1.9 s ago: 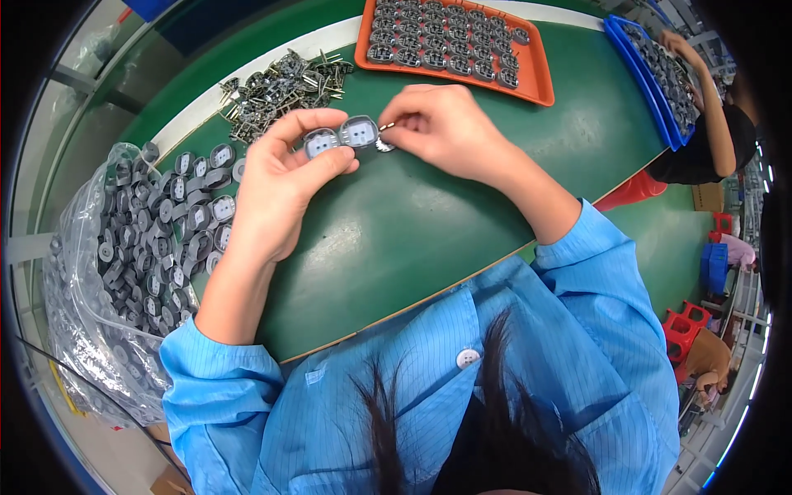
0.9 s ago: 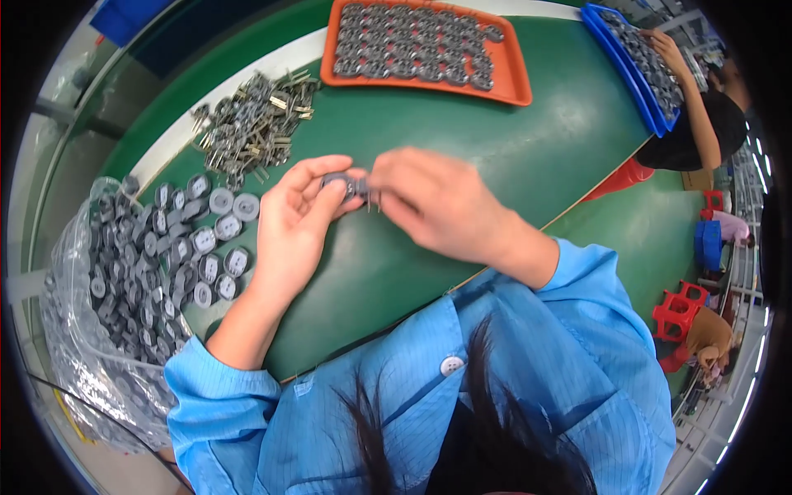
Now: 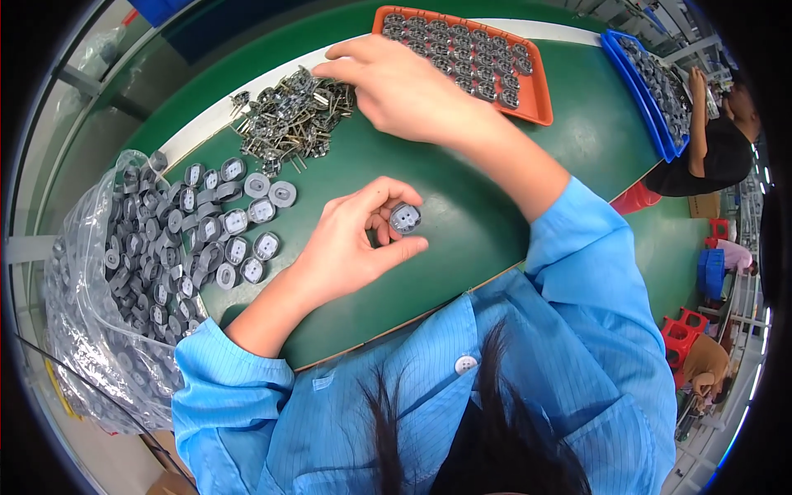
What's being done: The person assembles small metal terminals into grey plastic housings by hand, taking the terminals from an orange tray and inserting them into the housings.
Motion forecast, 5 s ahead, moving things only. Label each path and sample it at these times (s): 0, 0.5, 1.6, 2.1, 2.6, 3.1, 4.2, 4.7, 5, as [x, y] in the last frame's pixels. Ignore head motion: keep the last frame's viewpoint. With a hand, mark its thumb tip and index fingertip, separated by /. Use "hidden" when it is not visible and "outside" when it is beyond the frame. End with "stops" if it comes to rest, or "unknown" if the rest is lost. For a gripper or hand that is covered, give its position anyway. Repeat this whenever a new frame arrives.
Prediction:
grey plastic housing: [405, 219] [227, 67] [391, 169] [402, 188] [407, 194] [408, 194] [519, 76] [511, 74] [509, 77]
metal pronged terminal: hidden [375, 141] [433, 166] [403, 186] [408, 192] [409, 192] [519, 74] [511, 72] [510, 75]
left hand: [415, 235]/[413, 205] [240, 64]/[234, 53] [401, 186]/[391, 152] [412, 203]/[397, 172] [412, 212]/[406, 181] [415, 211]/[410, 179] [369, 175]/[374, 157] [495, 73]/[499, 72] [487, 77]/[499, 80]
right hand: [360, 85]/[326, 65] [397, 158]/[395, 132] [432, 168]/[432, 158] [405, 184]/[407, 174] [416, 188]/[420, 181] [418, 192]/[417, 176] [523, 78]/[527, 69] [513, 73]/[519, 67] [514, 78]/[518, 72]

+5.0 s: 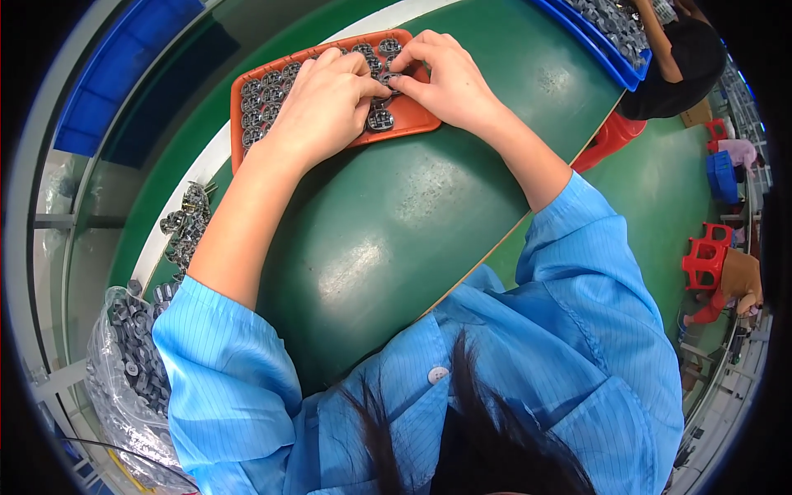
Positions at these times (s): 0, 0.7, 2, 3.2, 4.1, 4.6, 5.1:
grey plastic housing: [392, 82] [416, 80] hidden [402, 87] stops
metal pronged terminal: [392, 79] [416, 78] hidden [402, 84] stops
grey plastic housing: hidden hidden hidden hidden hidden [233, 308] [271, 255]
left hand: [362, 98]/[380, 91] [359, 104]/[380, 98] [340, 96]/[350, 94] [343, 94]/[367, 93] [212, 286]/[207, 250] [243, 315]/[233, 293] [247, 240]/[282, 230]
right hand: [398, 81]/[400, 70] [417, 72]/[419, 62] [381, 79]/[383, 72] [418, 80]/[417, 70] [298, 228]/[265, 211] [324, 177]/[316, 169] [335, 208]/[325, 192]

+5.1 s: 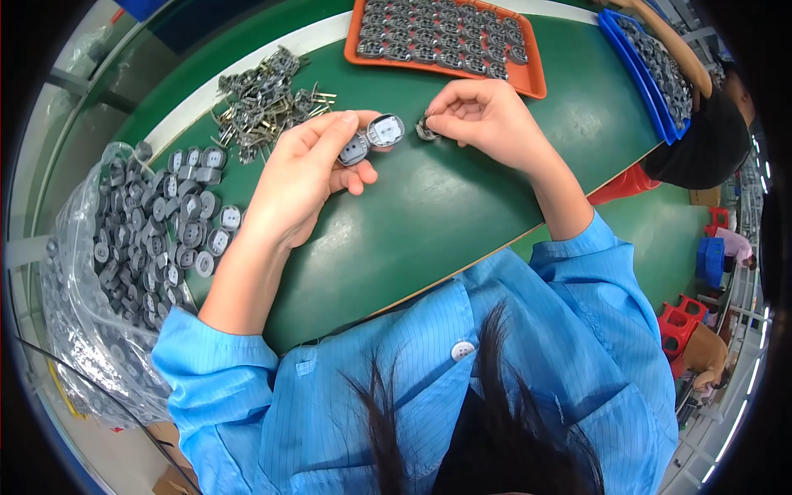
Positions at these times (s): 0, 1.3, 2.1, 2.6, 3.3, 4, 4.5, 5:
grey plastic housing: [386, 130] [521, 76] stops
metal pronged terminal: [428, 127] [521, 73] stops
grey plastic housing: [353, 150] [387, 155] [385, 195] [389, 165] [405, 167] [404, 181] [516, 92] [515, 83]
metal pronged terminal: hidden hidden [377, 136] [390, 163] [405, 164] [403, 180] [518, 90] [516, 82]
left hand: [354, 110]/[383, 122] [390, 157]/[393, 134] [402, 215]/[396, 176] [402, 183]/[390, 153] [415, 187]/[408, 154] [409, 190]/[417, 158] [404, 188]/[410, 143] [400, 191]/[408, 161]
right hand: [434, 127]/[427, 110] [523, 73]/[525, 64] [380, 139]/[398, 125] [402, 160]/[405, 153] [418, 158]/[424, 150] [415, 182]/[413, 157] [520, 88]/[521, 83] [517, 83]/[526, 81]

